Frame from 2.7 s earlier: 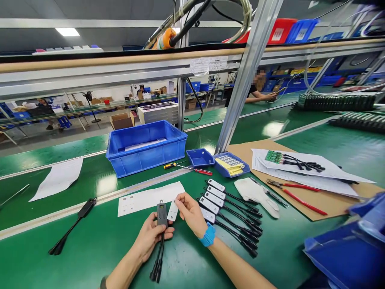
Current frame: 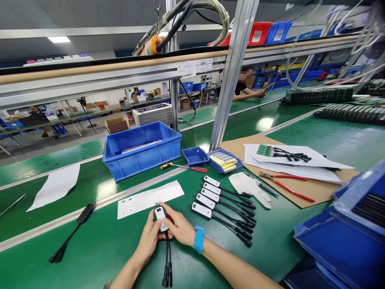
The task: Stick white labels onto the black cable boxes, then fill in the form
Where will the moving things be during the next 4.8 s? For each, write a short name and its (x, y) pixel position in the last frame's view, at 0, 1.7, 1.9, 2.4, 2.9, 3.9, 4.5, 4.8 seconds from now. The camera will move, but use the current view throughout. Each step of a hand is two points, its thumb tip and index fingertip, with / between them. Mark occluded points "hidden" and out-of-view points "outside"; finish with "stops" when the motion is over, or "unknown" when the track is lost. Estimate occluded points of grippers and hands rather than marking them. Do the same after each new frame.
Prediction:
black cable box: (161, 219) (196, 223) stops
black cable box: (85, 214) (85, 214) (89, 211) (157, 217) (167, 232) (170, 231) stops
white label: (161, 218) (196, 222) stops
white label: hidden (140, 203) (162, 205) (168, 216) (173, 227) (168, 230) stops
left hand: (162, 217)/(160, 208) (115, 212)/(115, 199) (85, 215)/(85, 210) (154, 215)/(157, 221) (170, 253)/(168, 231) (171, 240)/(169, 224) stops
right hand: (163, 220)/(158, 202) (146, 197)/(149, 200) (169, 195)/(171, 200) unknown

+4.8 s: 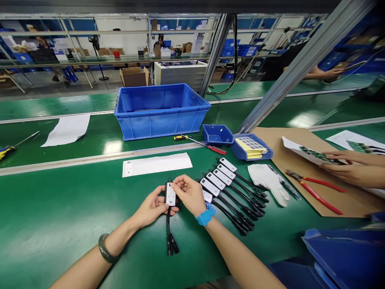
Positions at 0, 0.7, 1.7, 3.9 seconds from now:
black cable box: (170, 195) (162, 191) (187, 204) hidden
white label: (171, 194) (162, 190) hidden hidden
bunch of labelled cable boxes: (218, 179) (218, 179) (218, 179) (209, 191)
left hand: (173, 204)/(172, 190) (163, 188)/(163, 182) (193, 209)/(183, 196) (184, 192)/(206, 174)
right hand: (172, 183)/(174, 184) (163, 192)/(161, 175) (215, 207)/(211, 203) (218, 190)/(210, 179)

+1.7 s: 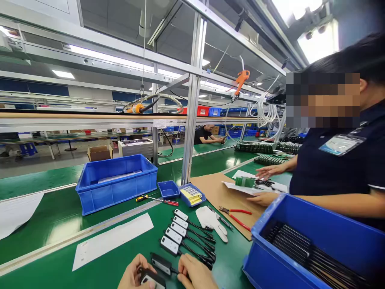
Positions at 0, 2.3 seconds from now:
bunch of labelled cable boxes: (175, 234) (171, 254)
left hand: (157, 285)/(149, 272) (153, 268)/(167, 234)
right hand: (185, 278)/(180, 273) (181, 251)/(173, 240)

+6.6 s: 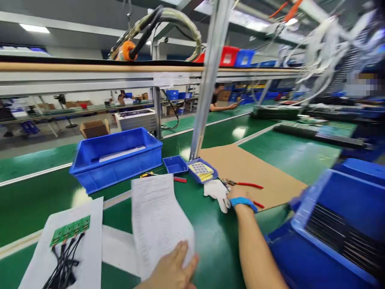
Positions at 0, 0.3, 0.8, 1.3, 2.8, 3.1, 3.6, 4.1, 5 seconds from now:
printed paper form: (161, 225) (173, 229) (168, 221) stops
ballpoint pen: hidden (232, 183) (182, 210) (187, 213) (185, 218) (185, 217) (185, 217) (193, 208) (190, 208)
left hand: outside/(194, 259) (178, 286)/(182, 259) outside/(201, 250) outside/(208, 263) outside/(209, 263) unknown
right hand: (226, 191)/(230, 192) (211, 184)/(214, 186) (166, 217)/(169, 218) (173, 220)/(177, 222) (170, 225)/(178, 229) (171, 224)/(178, 228) (172, 223)/(179, 228) (178, 211)/(186, 216) (178, 216)/(185, 219)

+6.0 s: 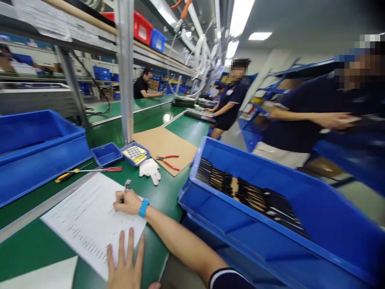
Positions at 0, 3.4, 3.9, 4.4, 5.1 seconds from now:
ballpoint pen: (124, 191) hidden (126, 191) (126, 200) (125, 201)
right hand: (113, 205)/(119, 204) outside (115, 205)/(117, 205) (114, 213)/(120, 213) (113, 214)/(120, 214)

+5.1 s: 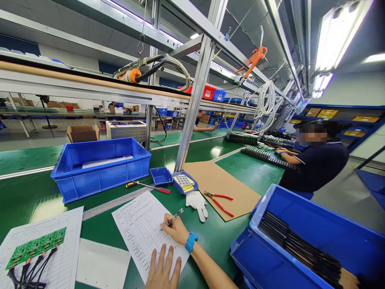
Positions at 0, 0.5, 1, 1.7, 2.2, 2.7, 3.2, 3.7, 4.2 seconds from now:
left hand: (177, 277)/(181, 257) (177, 272)/(181, 257) (175, 272)/(180, 257) (176, 275)/(182, 258) (178, 274)/(181, 257) (172, 269)/(179, 254) (174, 272)/(181, 256) (175, 273)/(182, 256) (176, 275)/(182, 256)

